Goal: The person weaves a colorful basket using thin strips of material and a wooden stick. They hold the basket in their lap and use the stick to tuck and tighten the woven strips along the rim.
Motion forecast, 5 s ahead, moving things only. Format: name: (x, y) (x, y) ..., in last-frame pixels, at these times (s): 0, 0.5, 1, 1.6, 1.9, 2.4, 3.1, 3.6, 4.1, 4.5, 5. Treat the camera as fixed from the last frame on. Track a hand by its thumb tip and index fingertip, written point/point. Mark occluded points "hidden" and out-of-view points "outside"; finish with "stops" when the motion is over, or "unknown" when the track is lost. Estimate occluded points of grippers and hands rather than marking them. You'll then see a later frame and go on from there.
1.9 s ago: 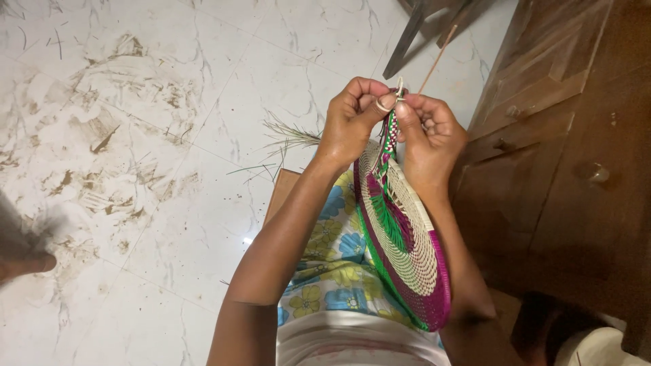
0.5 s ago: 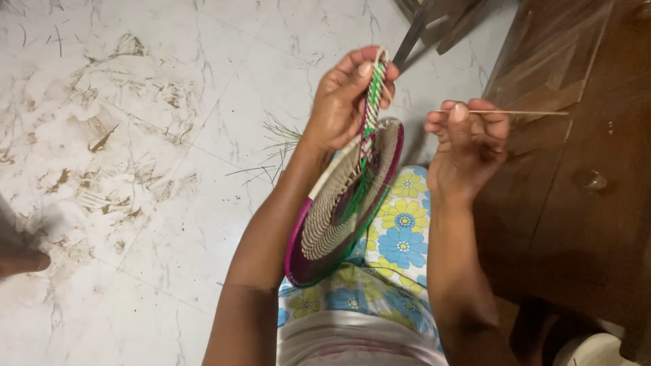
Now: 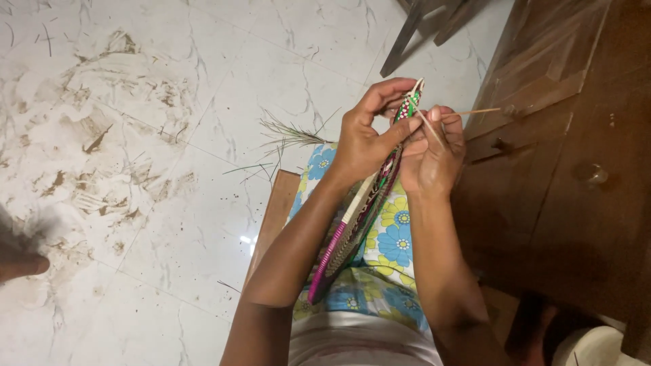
thin wooden stick: (458, 114) (442, 111) (452, 119) (458, 123) (464, 133) (472, 132) (471, 133) (485, 118) (482, 110) (465, 103) (460, 103)
left hand: (419, 123)/(409, 80) (388, 111)/(395, 105) (357, 89)/(396, 105) (405, 97)/(405, 90) (413, 89)/(409, 93) (424, 93)/(420, 98) (416, 118)/(427, 97) (429, 92)/(424, 102) (428, 89)/(424, 99) (421, 81)/(417, 95) (402, 117)/(408, 109)
right hand: (435, 111)/(439, 111) (420, 121)/(424, 116) (430, 122)/(431, 120) (435, 119)/(435, 118) (439, 120)/(444, 126) (449, 114)/(452, 119) (444, 112)/(452, 120) (448, 103)/(457, 111) (444, 101)/(452, 109) (433, 94)/(442, 106) (432, 93)/(440, 104)

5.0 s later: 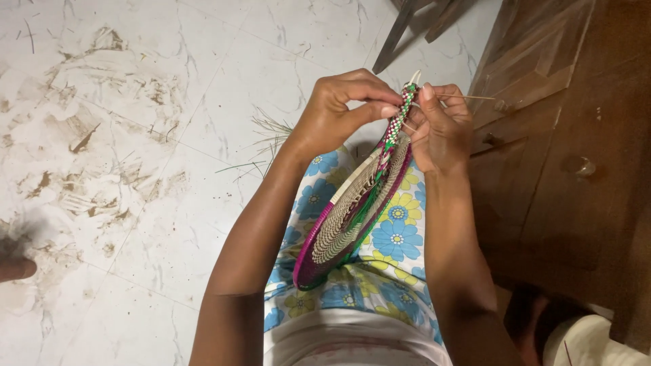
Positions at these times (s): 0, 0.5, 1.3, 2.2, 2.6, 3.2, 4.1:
colorful round woven basket piece with handle: (355, 205) (352, 205) (352, 204) (345, 209) stops
thin wooden stick: (453, 97) (445, 95) (443, 95) (438, 99) stops
left hand: (396, 110)/(402, 102) (408, 122)/(414, 114) (374, 102)/(382, 94) (398, 109)/(392, 109) (379, 93)/(375, 95) (377, 88)/(378, 95) (384, 85)/(382, 92)
right hand: (425, 87)/(433, 98) (423, 86)/(428, 92) (417, 86)/(422, 96) (417, 86)/(410, 94) stops

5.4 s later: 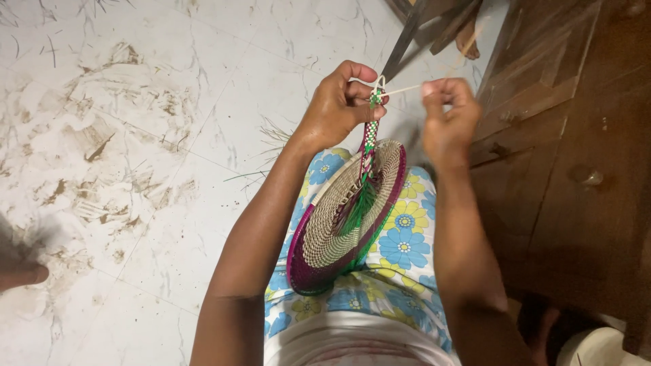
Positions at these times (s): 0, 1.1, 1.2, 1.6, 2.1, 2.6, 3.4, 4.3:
colorful round woven basket piece with handle: (348, 208) (375, 193) (376, 197) (373, 195) (381, 201) stops
thin wooden stick: (463, 53) (473, 109) (459, 111) (477, 112) (479, 97) (471, 104) (465, 103) (451, 103)
left hand: (383, 113)/(374, 83) (401, 95)/(392, 74) (400, 87)/(390, 66) (404, 100)/(397, 80) (420, 110)/(410, 80) (423, 112)/(412, 86) (421, 114)/(409, 88) (407, 96)/(415, 84)
right hand: (428, 86)/(429, 88) (443, 100)/(451, 100) (444, 99)/(450, 102) (456, 96)/(467, 97) (449, 86)/(463, 88) (439, 90)/(451, 93) (432, 93)/(443, 94) (421, 99)/(426, 95)

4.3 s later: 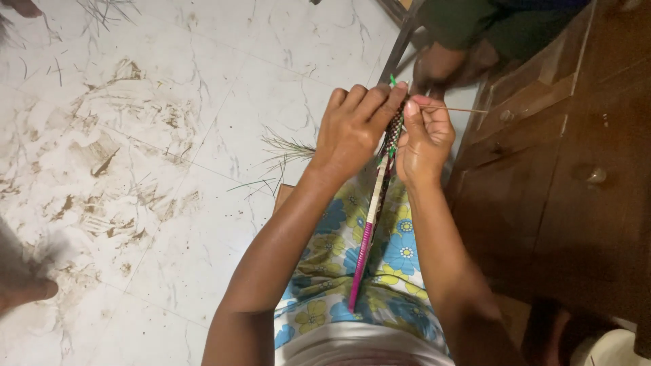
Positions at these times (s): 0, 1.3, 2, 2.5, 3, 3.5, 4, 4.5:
colorful round woven basket piece with handle: (375, 208) (363, 207) (359, 205) (359, 210) (357, 209) stops
thin wooden stick: (442, 107) (415, 101) (410, 99) (409, 101) (405, 102) (403, 102) stops
left hand: (395, 103)/(403, 91) (368, 105)/(366, 97) (368, 103)/(364, 100) (366, 101)/(362, 98) (363, 102)/(360, 98) (363, 101)/(359, 95) (359, 104)/(355, 99) (355, 102)/(356, 101)
right hand: (413, 104)/(418, 100) (399, 101)/(394, 98) (395, 97)/(389, 101) (395, 100)/(389, 103) (393, 100)/(387, 102) (395, 102)/(389, 101) (399, 105)/(392, 105) (394, 102)/(385, 107)

